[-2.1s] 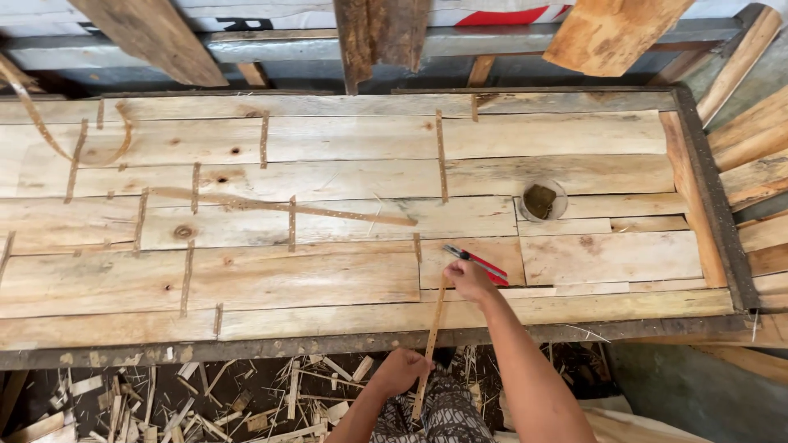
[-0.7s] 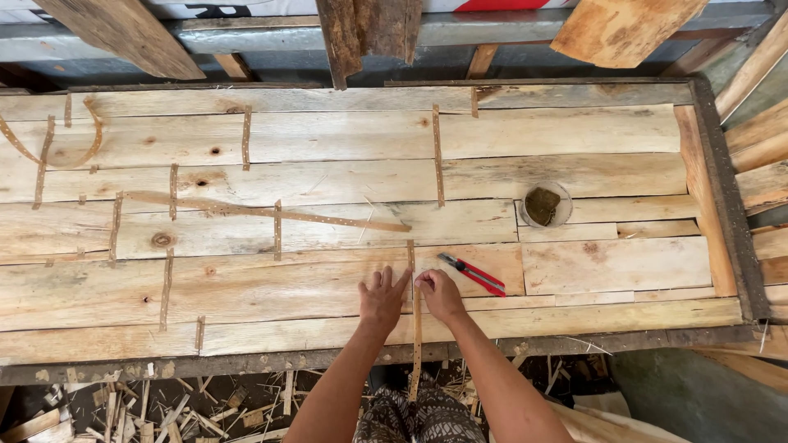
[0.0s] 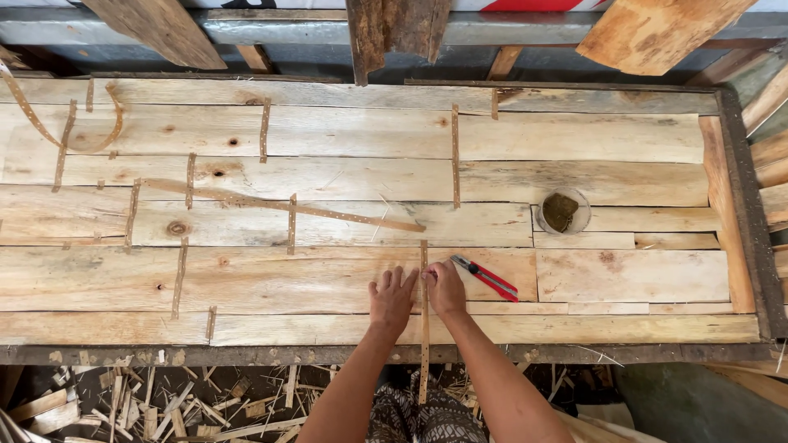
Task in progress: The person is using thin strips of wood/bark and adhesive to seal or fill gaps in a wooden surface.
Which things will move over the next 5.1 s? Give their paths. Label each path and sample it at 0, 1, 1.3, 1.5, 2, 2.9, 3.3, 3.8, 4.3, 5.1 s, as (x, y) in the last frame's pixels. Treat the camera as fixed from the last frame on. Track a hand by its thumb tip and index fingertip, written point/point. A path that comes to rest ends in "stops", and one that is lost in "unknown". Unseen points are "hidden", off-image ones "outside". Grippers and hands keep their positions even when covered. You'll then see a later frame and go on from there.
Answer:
right hand: (423, 273)/(427, 273) (429, 269)/(438, 267) (423, 270)/(436, 271) (422, 272)/(438, 274) (422, 277)/(437, 270) (419, 286)/(436, 275) (418, 299)/(433, 282) (419, 326)/(426, 290) (419, 292)/(441, 280) (418, 298)/(438, 281)

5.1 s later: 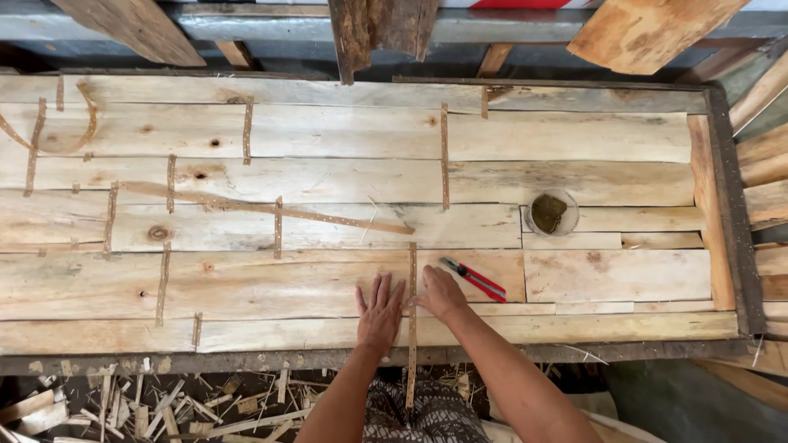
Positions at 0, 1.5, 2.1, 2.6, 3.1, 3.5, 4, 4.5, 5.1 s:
brown paper tape strip: (412, 338) (406, 383) (412, 348) (493, 272) (507, 273) (505, 271) (505, 255) (507, 271) (516, 261)
red utility knife: (474, 279) (474, 279) (469, 277) (569, 274) (611, 275) (611, 275) (611, 275) (611, 275) (595, 265)
clear plastic cup with sponge: (550, 213) (550, 213) (550, 213) (550, 213) (550, 213) (550, 213) (550, 213) (515, 208) (484, 209)
left hand: (402, 306)/(402, 280) (409, 388)/(403, 391) (411, 333)/(412, 334) (489, 282)/(487, 281) (499, 275)/(496, 275) (497, 276)/(494, 272) (493, 267)/(492, 264) (496, 277)/(495, 272) (503, 271)/(500, 266)
right hand: (408, 305)/(429, 288) (410, 343)/(423, 309) (472, 293)/(477, 274) (564, 285)/(570, 267) (537, 274)/(532, 257) (517, 279)/(528, 255) (546, 259)/(555, 257) (518, 220)/(523, 212) (567, 253)/(572, 245)

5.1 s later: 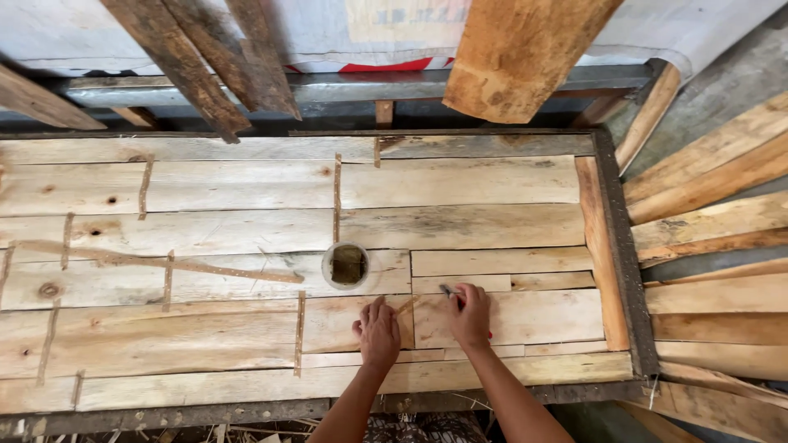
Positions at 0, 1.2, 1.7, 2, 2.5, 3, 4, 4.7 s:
brown paper tape strip: (408, 305) (355, 289) (371, 267) (423, 258) (407, 260) (401, 261) (431, 282) (511, 255)
clear plastic cup with sponge: (346, 266) (346, 266) (381, 266) (401, 262) stops
left hand: (394, 317)/(393, 311) (348, 303)/(349, 301) (368, 283)/(367, 278) (410, 275)/(405, 262) (395, 275)/(384, 263) (396, 274)/(383, 263) (428, 292)/(428, 283) (511, 275)/(508, 264)
right hand: (452, 295)/(456, 286) (366, 279)/(369, 269) (403, 274)/(409, 269) (423, 270)/(428, 269) (402, 266)/(426, 248) (394, 272)/(423, 256) (463, 252)/(455, 256) (524, 239)/(517, 243)

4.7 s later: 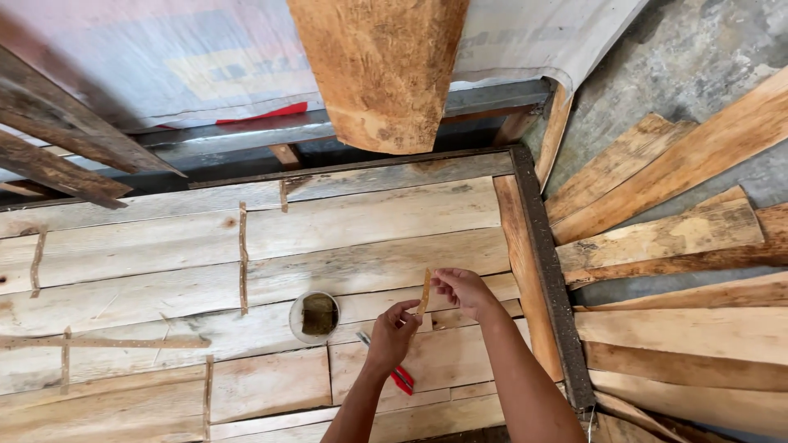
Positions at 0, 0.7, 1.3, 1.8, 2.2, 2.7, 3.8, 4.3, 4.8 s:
brown paper tape strip: (425, 293) (446, 279) (453, 271) (481, 248) (486, 245) (494, 234) (491, 240) (492, 238) (493, 232)
left hand: (419, 318)/(419, 305) (441, 301)/(441, 290) (447, 293)/(444, 289) (470, 222)/(468, 202) (481, 193)/(482, 171) (480, 192)/(481, 168) (481, 196)/(496, 167) stops
right hand: (440, 272)/(435, 276) (455, 258)/(450, 262) (463, 248)/(460, 253) (491, 217)/(493, 216) (493, 212)/(495, 212) (506, 200)/(509, 195) stops

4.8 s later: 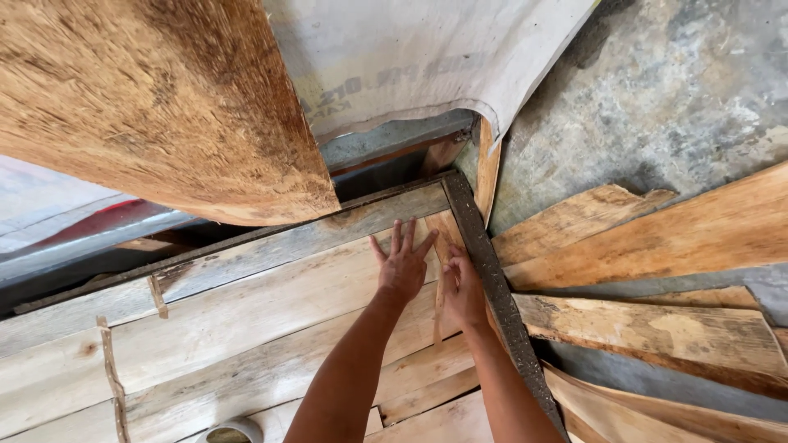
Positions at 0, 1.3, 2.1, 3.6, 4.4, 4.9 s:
brown paper tape strip: (438, 308) (437, 253) (438, 252) (435, 259) (436, 251) (434, 252)
right hand: (447, 266)/(448, 260) (443, 215)/(442, 213) (449, 206)/(453, 202) (451, 235)/(439, 212) (451, 223)/(448, 213) (438, 212)/(446, 212)

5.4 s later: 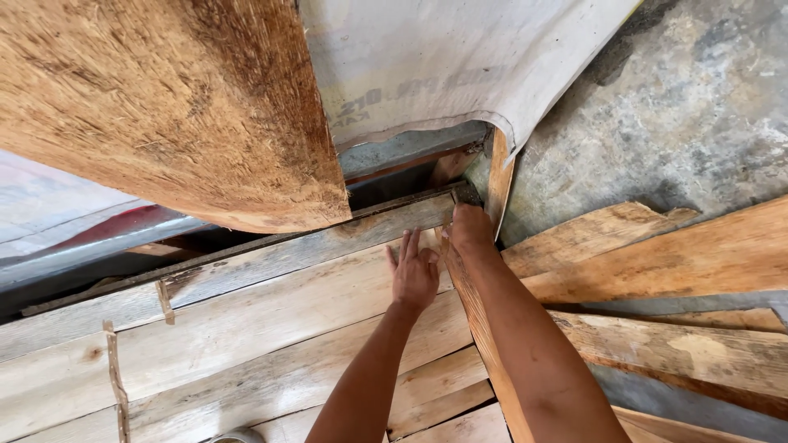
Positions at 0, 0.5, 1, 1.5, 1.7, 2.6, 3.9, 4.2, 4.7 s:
brown paper tape strip: (443, 256) (444, 254) (445, 252) (446, 250) (450, 283) (367, 386) (249, 442) stops
left hand: (427, 261)/(436, 261) (441, 273)/(446, 253) (469, 290)/(459, 256) (459, 289)/(453, 261) (448, 311)/(446, 305) (361, 393)/(365, 386) outside outside outside
right hand: (444, 235)/(457, 222) (450, 225)/(457, 220) (445, 237)/(458, 225) (454, 242)/(449, 222) (450, 242)/(449, 223) (370, 377)/(365, 384) outside/(266, 430) (242, 442)/(265, 430) (242, 438)/(273, 431)

